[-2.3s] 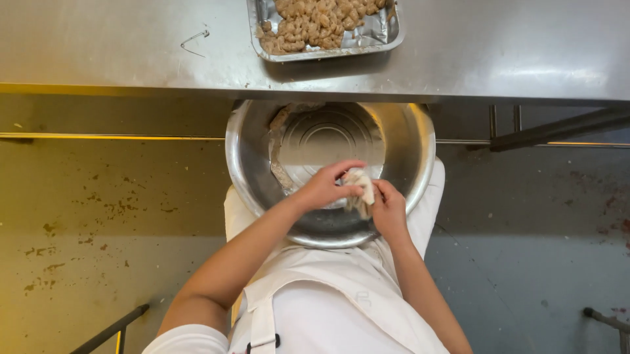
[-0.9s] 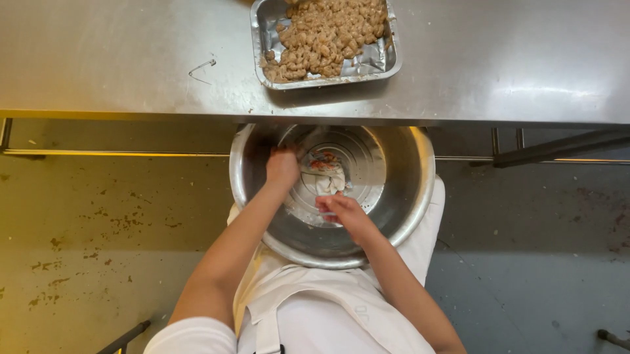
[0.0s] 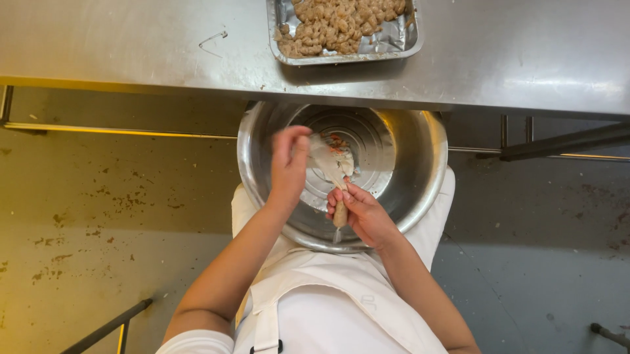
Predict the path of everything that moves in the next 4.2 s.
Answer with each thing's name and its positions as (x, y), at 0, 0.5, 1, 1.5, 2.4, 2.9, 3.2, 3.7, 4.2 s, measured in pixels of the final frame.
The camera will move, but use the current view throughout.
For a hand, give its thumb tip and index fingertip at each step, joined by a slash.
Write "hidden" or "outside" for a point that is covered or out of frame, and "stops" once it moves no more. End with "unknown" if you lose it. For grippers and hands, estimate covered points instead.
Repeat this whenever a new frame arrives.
floral cloth: (340, 157) (340, 157) (340, 157) (340, 157) (340, 157) (340, 157) (352, 162) (364, 179) (348, 156)
small plastic-wrapped roll: (340, 210) (334, 195) (329, 181) (324, 166) (334, 197) (337, 197) (357, 202) (358, 196) (363, 186)
left hand: (311, 142)/(317, 142) (335, 197)/(336, 192) (294, 71)/(313, 48) (334, 182)/(342, 192) (332, 201)/(330, 199) (333, 195)/(331, 194) (348, 161)/(351, 154) (365, 175)/(367, 172) (356, 192)/(367, 172)
right hand: (344, 191)/(338, 197) (347, 198)/(344, 201) (401, 181)/(390, 189) (335, 164)/(332, 165) (339, 197)/(339, 191) (339, 198)/(337, 192) (360, 185)/(353, 185) (367, 190)/(362, 192) (383, 188)/(375, 181)

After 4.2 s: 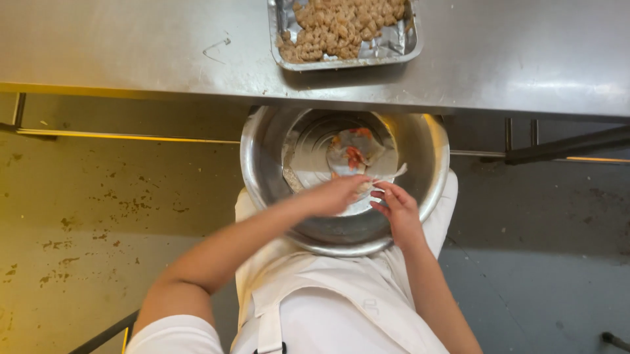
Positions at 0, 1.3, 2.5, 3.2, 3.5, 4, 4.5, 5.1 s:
small plastic-wrapped roll: (292, 180) (327, 219) hidden hidden hidden (333, 175) (341, 181) (340, 189)
left hand: (357, 193)/(369, 173) (306, 153)/(315, 169) (282, 92)/(298, 57) (317, 96)/(314, 97) (324, 147)/(321, 115) (329, 170)/(331, 178) (338, 181)/(338, 171) (339, 195)/(340, 190)
right hand: (385, 189)/(377, 182) (327, 199)/(320, 206) (403, 176)/(394, 188) (404, 180)/(396, 189) (381, 176)/(379, 180) (345, 171)/(342, 171) (346, 182)/(345, 178) (344, 195)/(344, 189)

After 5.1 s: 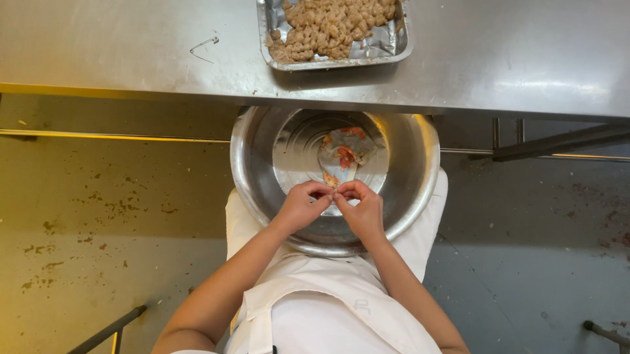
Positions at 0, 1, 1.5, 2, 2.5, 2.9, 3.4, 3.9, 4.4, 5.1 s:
floral cloth: (343, 152) (355, 189) (355, 167) (343, 152) (334, 167) (362, 178) (273, 101) (153, 27) (154, 33) (151, 38)
small plastic-wrapped roll: (333, 192) (364, 200) (372, 192) hidden hidden hidden hidden hidden hidden hidden
left hand: (331, 198)/(332, 193) (366, 177)/(368, 169) (356, 167)/(350, 144) unknown
right hand: (336, 198)/(336, 192) (366, 184)/(363, 185) (383, 182)/(374, 181) (337, 167)/(352, 148) (338, 175)/(338, 166) (369, 184)/(368, 175) (354, 155)/(355, 132) outside outside outside

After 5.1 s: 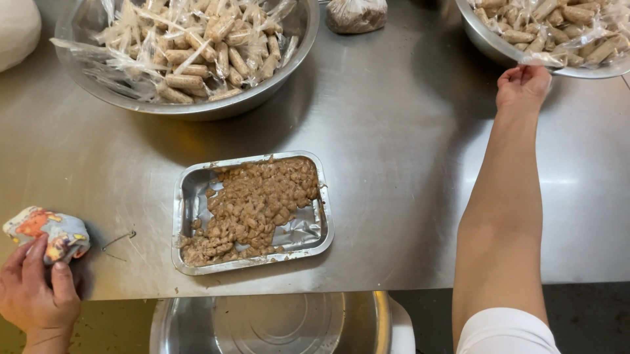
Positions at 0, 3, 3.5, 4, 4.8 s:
floral cloth: (49, 234) (51, 208) stops
large steel bowl: (556, 20) hidden hidden hidden (518, 175)
pile of plastic-wrapped rolls: (553, 28) (284, 312) stops
left hand: (57, 258)/(41, 236) outside outside outside (447, 183)/(453, 144)

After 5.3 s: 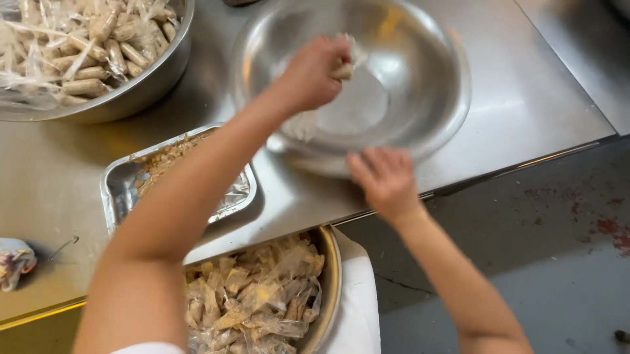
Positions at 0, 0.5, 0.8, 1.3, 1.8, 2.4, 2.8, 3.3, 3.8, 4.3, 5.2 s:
metal tray of brown filling: (172, 182) (172, 182) (172, 182) (172, 182) (172, 182) (177, 182) (175, 185) (170, 188) (168, 192) (163, 195) (163, 195)
large steel bowl: (351, 84) (408, 23) hidden hidden hidden hidden hidden hidden hidden hidden hidden
small bunch of wrapped rolls: (341, 65) outside (170, 326) hidden hidden hidden hidden hidden hidden hidden hidden
left hand: (332, 81)/(341, 75) outside outside/(174, 314) (195, 344)/(196, 322) (176, 320)/(181, 309) (189, 259)/(192, 208) (70, 266)/(113, 231) (82, 222)/(130, 197) (49, 272)/(102, 233) (175, 352)/(181, 335) (157, 265)/(161, 246)
right hand: (355, 168)/(351, 158) (376, 88)/(394, 53) (287, 249)/(280, 246) (223, 297)/(222, 295) (230, 296)/(222, 280) (246, 191)/(255, 179) (249, 191)/(254, 187) (247, 192)/(252, 189) (247, 190)/(253, 186) (217, 326)/(214, 320) (248, 299)/(244, 300)

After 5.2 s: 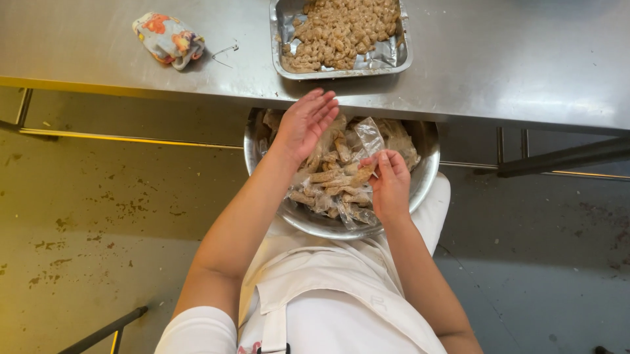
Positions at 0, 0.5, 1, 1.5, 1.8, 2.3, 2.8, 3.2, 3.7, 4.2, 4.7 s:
small plastic-wrapped roll: (362, 175) (365, 175) (358, 170) (345, 198) (343, 189) (341, 174) (336, 178) (349, 177) (314, 192) (332, 171) (338, 167)
left hand: (321, 99)/(319, 86) (310, 93)/(310, 89) (350, 134)/(351, 125) (314, 124)/(318, 129) (339, 180)/(350, 160) (335, 150)/(340, 155) (330, 145)/(335, 164) (348, 170)/(350, 184) (289, 124)/(288, 120) (243, 102)/(243, 93) (329, 154)/(323, 160)
right hand: (384, 155)/(380, 156) (386, 156)/(381, 158) (375, 147)/(370, 148) (347, 175)/(339, 181) (343, 171)/(332, 172) (350, 173)/(340, 172) (340, 178)/(331, 179) (353, 161)/(351, 163) (325, 178)/(322, 174) (352, 159)/(349, 162) (346, 155)/(346, 157)

